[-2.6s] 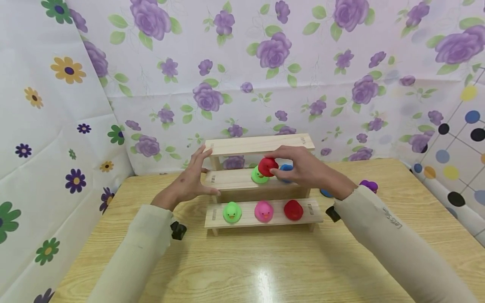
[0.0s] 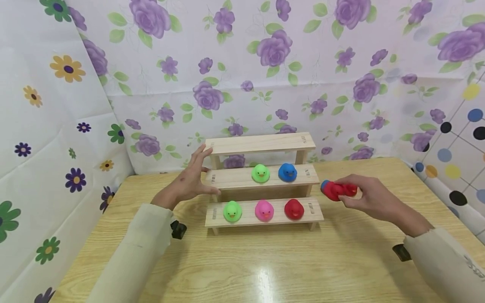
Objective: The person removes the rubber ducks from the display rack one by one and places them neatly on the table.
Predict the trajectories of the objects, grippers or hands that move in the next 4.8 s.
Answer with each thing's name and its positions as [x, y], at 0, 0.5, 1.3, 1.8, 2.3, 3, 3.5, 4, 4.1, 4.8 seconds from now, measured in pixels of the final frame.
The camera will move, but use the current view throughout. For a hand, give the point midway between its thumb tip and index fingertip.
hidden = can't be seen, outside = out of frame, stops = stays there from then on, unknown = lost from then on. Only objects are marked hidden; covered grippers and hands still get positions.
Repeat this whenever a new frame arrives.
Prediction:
red rubber duck: [333, 191] [337, 201] [341, 209] stops
right hand: [331, 191] [335, 200] [338, 208] [338, 209] [332, 196] [305, 174] [284, 171] [268, 171] [265, 171] [259, 174]

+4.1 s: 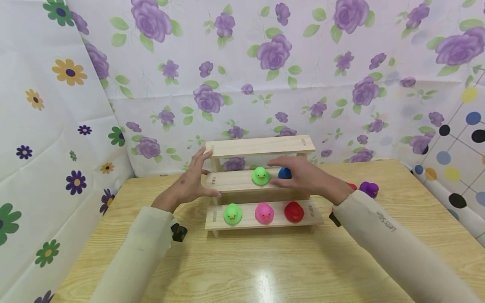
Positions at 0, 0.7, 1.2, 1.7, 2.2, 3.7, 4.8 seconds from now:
green rubber duck: [261, 177] [261, 177] [260, 176] [261, 176] [274, 172] [327, 183] [358, 202]
right hand: [265, 174] [259, 177] [257, 178] [257, 174] [272, 171] [326, 184] [356, 202]

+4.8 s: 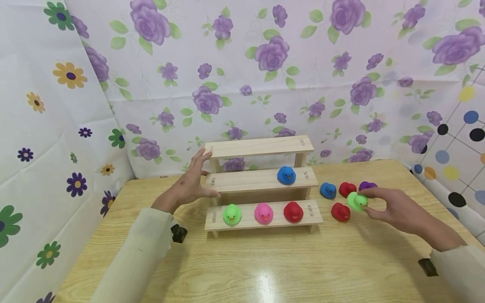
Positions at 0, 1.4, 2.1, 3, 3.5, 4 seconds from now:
green rubber duck: [357, 201] [362, 212] stops
right hand: [355, 202] [359, 212] [353, 199] [323, 190] [315, 181] [303, 178]

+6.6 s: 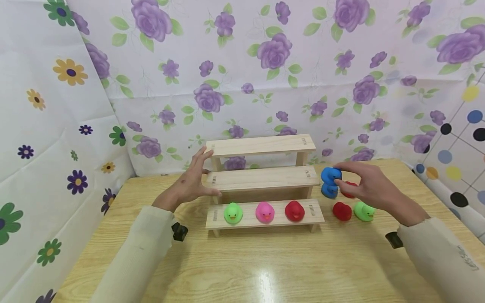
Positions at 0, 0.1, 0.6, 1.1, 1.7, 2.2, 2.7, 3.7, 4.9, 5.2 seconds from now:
blue rubber duck: [331, 176] [335, 178] [348, 181] [360, 186] [374, 194] [385, 203] [386, 212] stops
right hand: [329, 176] [333, 177] [346, 181] [357, 187] [372, 195] [381, 203] [381, 211] [374, 199] [325, 196] [312, 199]

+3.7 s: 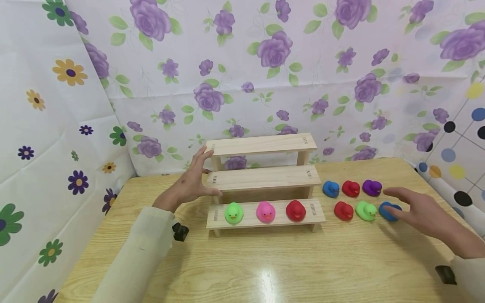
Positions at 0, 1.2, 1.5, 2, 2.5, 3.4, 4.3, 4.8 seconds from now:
right hand: [376, 198] [326, 196] [313, 198] [293, 201] [273, 204] [239, 208] [228, 213] [228, 213]

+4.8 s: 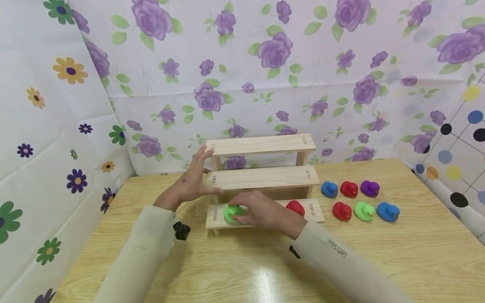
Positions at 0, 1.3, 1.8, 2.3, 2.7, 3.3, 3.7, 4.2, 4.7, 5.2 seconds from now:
green rubber duck: [233, 214] [275, 202] [294, 205] [314, 206] [330, 214] [346, 225] [352, 232] [355, 237] stops
right hand: [228, 212] [271, 200] [291, 203] [311, 205] [326, 213] [342, 225] [349, 232] [351, 237] [347, 227] [323, 214]

